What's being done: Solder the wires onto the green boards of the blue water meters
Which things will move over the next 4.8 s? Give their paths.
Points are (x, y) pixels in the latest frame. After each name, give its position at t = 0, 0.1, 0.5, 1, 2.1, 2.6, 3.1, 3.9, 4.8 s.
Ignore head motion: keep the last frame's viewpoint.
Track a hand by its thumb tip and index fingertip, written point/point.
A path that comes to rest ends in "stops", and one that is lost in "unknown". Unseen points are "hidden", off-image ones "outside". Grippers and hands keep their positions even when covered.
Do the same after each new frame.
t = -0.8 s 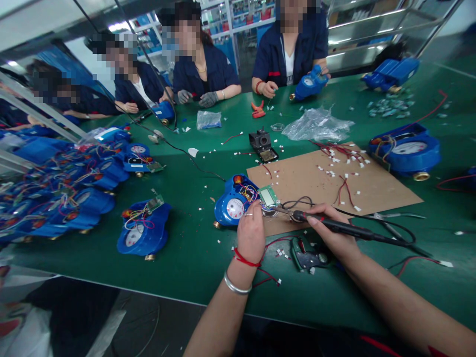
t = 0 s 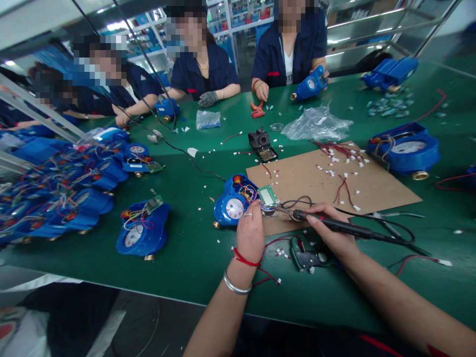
black soldering iron: (335, 226) (336, 225) (349, 202) (285, 140) (276, 144) stops
thin red and black meter wire: (257, 199) (257, 199) (257, 198) (253, 196) (255, 212) (259, 221) (268, 241) (269, 216) (265, 227)
left hand: (258, 215)/(263, 205) (258, 215)/(263, 204) (258, 215)/(264, 205) (261, 279)/(267, 267) (252, 226)/(254, 225) (259, 232)/(261, 232) (271, 249)/(271, 251) (274, 229)/(273, 227) (265, 233)/(267, 229)
right hand: (308, 218)/(308, 215) (309, 217)/(309, 215) (324, 193)/(320, 192) (272, 132)/(271, 135) (288, 205)/(277, 205) (264, 213)/(259, 186) (266, 200)/(260, 174) (347, 275)/(329, 244) unknown

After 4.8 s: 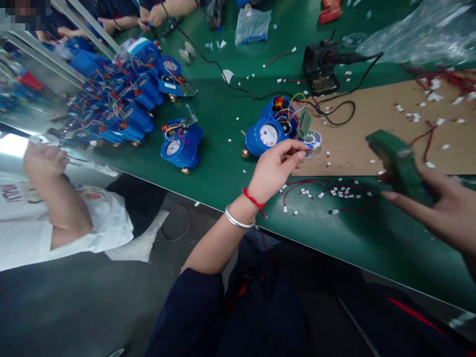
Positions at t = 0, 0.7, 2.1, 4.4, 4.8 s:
green and black wire stripper: hidden (372, 191) (372, 191) (408, 162) (380, 163)
thin red and black meter wire: (306, 147) (298, 149) (304, 147) hidden (333, 147)

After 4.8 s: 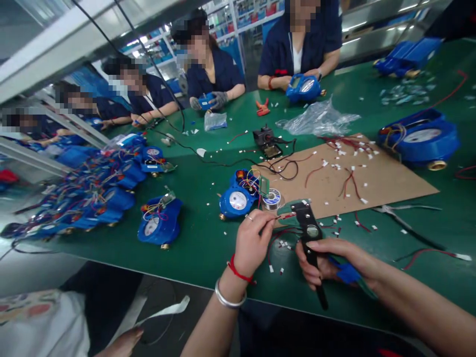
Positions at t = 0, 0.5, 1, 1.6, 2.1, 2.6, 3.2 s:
green and black wire stripper: (310, 231) (309, 230) (308, 230) (311, 228) (352, 200) (357, 202) (357, 202)
thin red and black meter wire: (281, 216) (279, 218) (278, 218) (276, 214) (262, 206) (259, 210) (266, 201)
left hand: (273, 222)/(279, 222) (271, 222)/(277, 223) (271, 223)/(277, 222) (269, 220)/(275, 220) (263, 215)/(264, 213) (259, 218)/(259, 215) (266, 206)/(269, 206)
right hand: (306, 245)/(303, 262) (304, 242)/(305, 262) (303, 243)/(304, 261) (306, 238)/(309, 253) (349, 210)/(357, 189) (262, 200)/(261, 175) (277, 199)/(265, 189)

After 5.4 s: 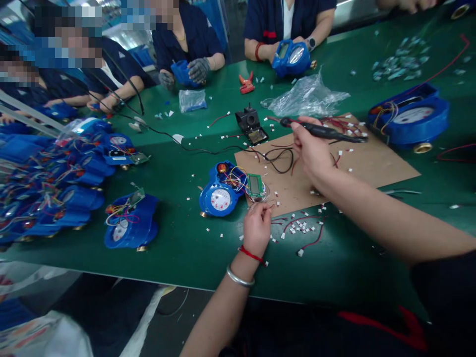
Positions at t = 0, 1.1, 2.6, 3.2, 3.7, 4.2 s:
black soldering iron: (316, 130) (339, 194) (338, 194) (340, 195) (263, 184) (269, 176)
thin red and black meter wire: (266, 204) (268, 204) (270, 204) (266, 205) (251, 209) (248, 185)
left hand: (268, 211)/(271, 212) (268, 209)/(271, 210) (270, 209)/(273, 211) (267, 212)/(269, 213) (254, 216)/(257, 217) (250, 192)/(254, 192)
right hand: (296, 124)/(300, 120) (319, 194)/(322, 196) (318, 194)/(321, 197) (314, 192)/(311, 181) (255, 199)/(252, 175) (261, 191)/(253, 168)

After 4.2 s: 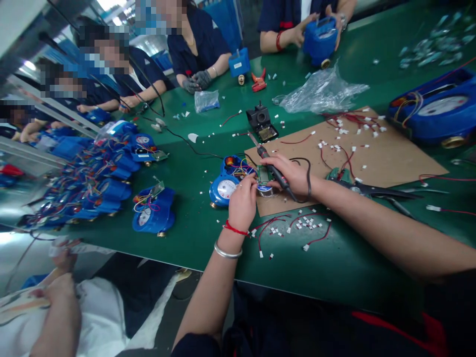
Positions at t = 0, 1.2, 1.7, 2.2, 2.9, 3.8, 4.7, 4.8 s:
black soldering iron: (276, 172) (276, 169) (322, 168) (317, 190) (287, 136) (315, 113) (324, 184) (321, 190)
left hand: (257, 186)/(260, 186) (251, 182)/(256, 185) (251, 183)/(255, 187) stops
right hand: (267, 186)/(260, 163) (268, 182)/(263, 156) (309, 166)/(310, 160) (299, 190)/(301, 185) (274, 138)/(274, 133) (296, 116)/(294, 120) (303, 181)/(304, 179) (296, 189)/(298, 185)

